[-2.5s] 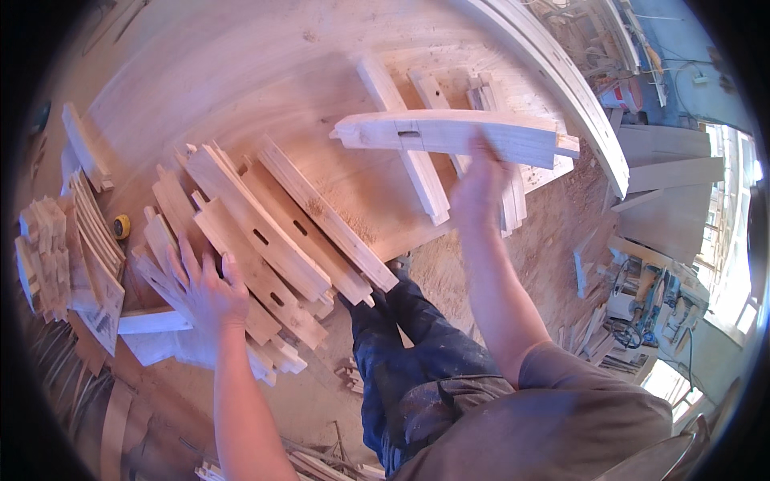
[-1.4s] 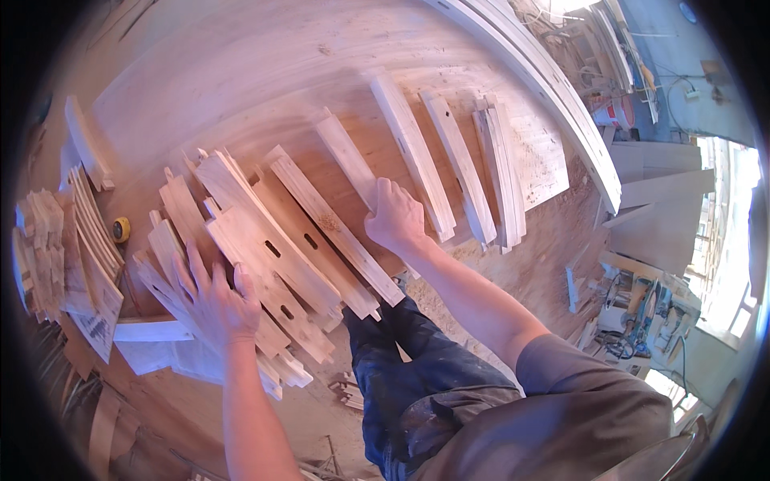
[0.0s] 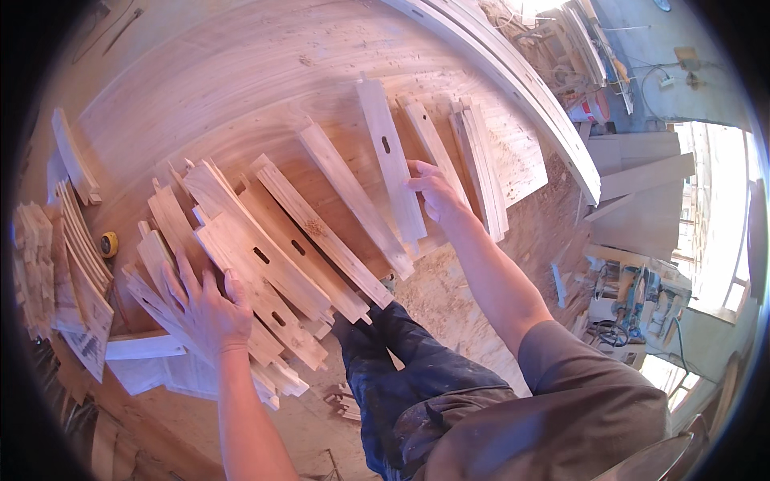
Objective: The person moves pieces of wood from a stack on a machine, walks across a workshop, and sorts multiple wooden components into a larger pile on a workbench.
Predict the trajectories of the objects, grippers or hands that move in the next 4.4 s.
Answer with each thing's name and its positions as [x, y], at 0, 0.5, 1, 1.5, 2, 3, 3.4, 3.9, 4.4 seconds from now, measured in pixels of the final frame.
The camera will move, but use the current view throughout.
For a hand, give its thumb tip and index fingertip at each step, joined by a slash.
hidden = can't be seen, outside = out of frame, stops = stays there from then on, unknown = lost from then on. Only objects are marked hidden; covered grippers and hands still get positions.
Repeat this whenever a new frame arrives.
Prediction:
curved wooden rail with slot: [356, 198] [356, 198] [392, 198] [358, 185] [339, 187] [354, 178] [354, 178] [354, 178] [330, 186]
curved wooden rail with slot: [392, 159] [389, 155] [389, 155] [389, 155] [389, 155] [389, 148] [376, 160] [389, 155] [393, 153]
left hand: [227, 275]/[207, 267] [227, 276]/[208, 272] [228, 276]/[206, 266] [226, 276]/[204, 266] [227, 277]/[204, 274] [224, 278]/[202, 272] [222, 280]/[200, 270] [212, 269]/[171, 260] [344, 206]/[303, 191]
right hand: [403, 181]/[398, 165] [375, 215]/[385, 181] [455, 193]/[445, 180] [351, 191]/[345, 191] [373, 262]/[377, 216] [408, 213]/[417, 187] [398, 220]/[393, 192] [400, 214]/[398, 192] [401, 216]/[401, 191]

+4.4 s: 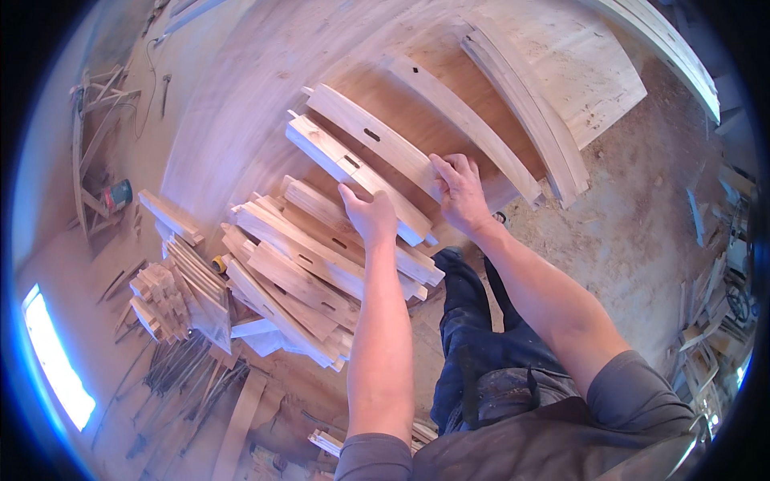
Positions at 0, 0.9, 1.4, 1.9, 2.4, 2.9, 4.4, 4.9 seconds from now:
curved wooden rail with slot: [359, 177] [352, 175] [350, 167] [349, 162] [370, 148] [375, 155] [302, 88] [302, 88]
curved wooden rail with slot: [379, 138] [358, 151] [365, 152] [363, 146] [389, 137] [392, 143] [312, 70] [312, 70]
curved grooved wooden rail: [355, 228] [355, 228] [355, 228] [355, 228] [355, 228] [355, 228] [355, 228] [380, 209]
left hand: [378, 191]/[342, 184] [383, 192]/[351, 184] [394, 194]/[360, 186] [407, 183]/[358, 188] [396, 170]/[367, 174] [400, 189]/[373, 178] [426, 300]/[412, 285] [411, 290]/[395, 274]
right hand: [445, 184]/[434, 158] [430, 205]/[421, 174] [427, 220]/[434, 181] [431, 224]/[422, 182] [456, 227]/[450, 184] [462, 205]/[446, 184] [368, 200]/[365, 148] [441, 239]/[424, 222]

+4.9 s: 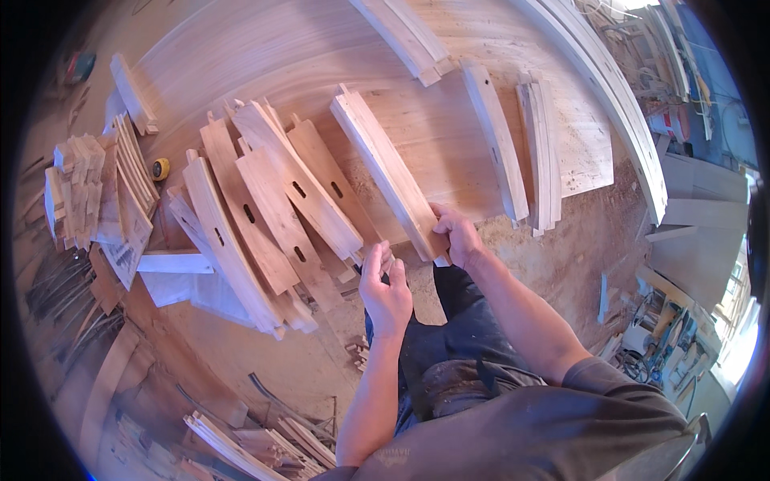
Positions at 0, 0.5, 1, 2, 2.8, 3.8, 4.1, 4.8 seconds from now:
curved wooden rail with dark knot hole: [498, 141] [498, 141] [498, 141] [498, 141] [498, 141] [480, 130] [491, 149] [459, 183]
curved grooved wooden rail: [391, 174] [403, 180] [402, 184] [403, 215] [475, 177] [572, 151] [575, 157] [575, 157]
left hand: [396, 262]/[379, 243] [423, 255]/[406, 237] [419, 249]/[410, 235] [364, 219]/[403, 208] [459, 164]/[476, 162] [507, 185]/[468, 166] [504, 200]/[490, 189] [449, 204]/[453, 196]
right hand: [436, 224]/[416, 205] [440, 220]/[415, 225] [436, 222]/[416, 229] [436, 285]/[456, 234] [499, 262]/[513, 234] [571, 212]/[585, 196] [516, 227]/[522, 213] [458, 276]/[479, 245]

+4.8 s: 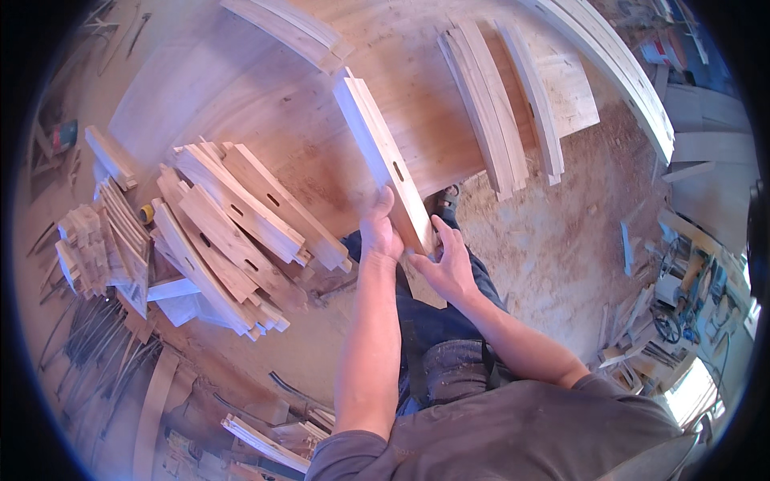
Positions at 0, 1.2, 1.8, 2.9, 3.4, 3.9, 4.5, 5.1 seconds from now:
curved wooden rail with dark knot hole: [385, 162] [344, 175] [310, 114] [308, 116] stops
curved tan wooden rail with slot: [285, 207] [285, 207] [286, 201] [341, 206] [344, 207] [320, 182] [296, 155] [289, 153]
left hand: [384, 186]/[394, 175] [363, 215]/[363, 196] [341, 261]/[338, 263] [331, 239]/[352, 233] [314, 202]/[335, 184] [344, 184]/[336, 176] [327, 171]/[320, 158] [321, 172]/[313, 162]
right hand: [412, 259]/[434, 220] [395, 243]/[409, 210] [376, 165]/[374, 124] [386, 237]/[357, 227] [406, 240]/[379, 241] [403, 228]/[384, 223] [417, 189]/[426, 167] [393, 168]/[394, 155]

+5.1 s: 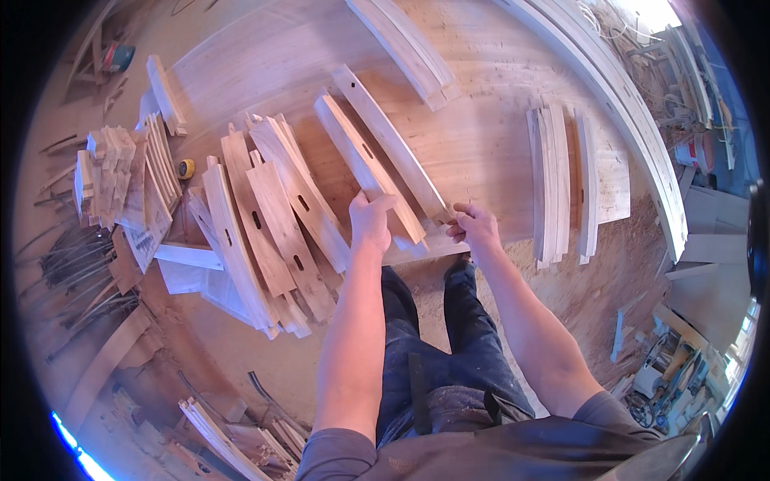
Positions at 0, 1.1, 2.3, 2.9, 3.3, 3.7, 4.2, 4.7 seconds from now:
curved wooden rail with dark knot hole: [393, 144] [408, 143] [426, 185] [429, 203] [435, 190] [433, 181] [409, 161] [405, 152]
left hand: [394, 197]/[387, 185] [367, 200]/[339, 184] [435, 169]/[420, 172] [431, 227]/[419, 216] [448, 218]/[412, 203] [386, 214]/[349, 203] [389, 227]/[363, 219] [385, 238]/[350, 218]
right hand: [456, 215]/[456, 203] [452, 221]/[448, 216] [475, 276]/[482, 230] [458, 277]/[448, 250] [445, 280]/[452, 235] [447, 266]/[446, 222] [428, 238]/[427, 203] [429, 228]/[437, 194]

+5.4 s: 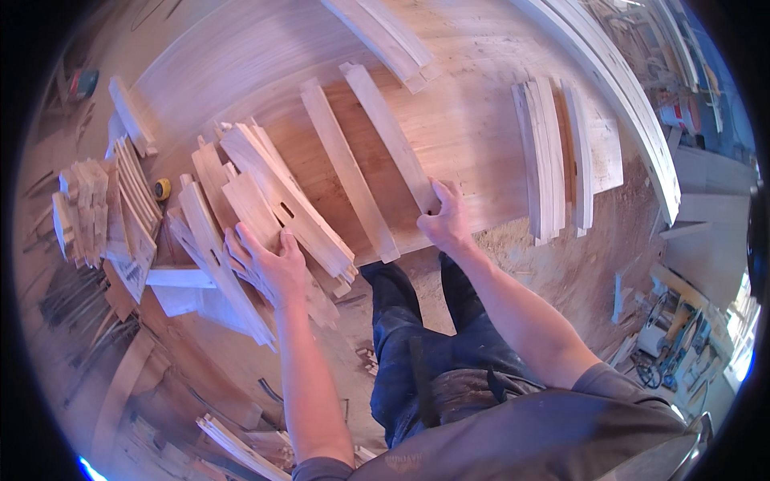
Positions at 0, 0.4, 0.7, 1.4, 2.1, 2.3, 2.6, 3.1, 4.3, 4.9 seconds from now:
curved wooden rail with slot: [288, 202] [288, 202] [288, 202] [291, 203] [342, 255] [331, 293] [358, 363] [367, 391] [385, 381] [471, 301]
wide wooden rail with slot and tenons: [272, 243] [273, 245] [268, 244] [265, 246] [244, 259] stops
left hand: [281, 236]/[238, 227] [276, 232]/[231, 227] [275, 230]/[231, 227] [283, 226]/[240, 222] [321, 259]/[355, 238] [263, 317]/[319, 258] [241, 380]/[274, 349] [278, 453]/[302, 437] [266, 478]/[258, 436] [376, 426]/[369, 387]
right hand: [425, 215]/[430, 183] [382, 255]/[389, 215] [379, 251]/[386, 210] [354, 266]/[355, 234] [449, 331]/[396, 309] [452, 361]/[429, 311] [509, 374]/[543, 347] [502, 373]/[514, 337] [517, 295]/[526, 300] [488, 348]/[467, 318]

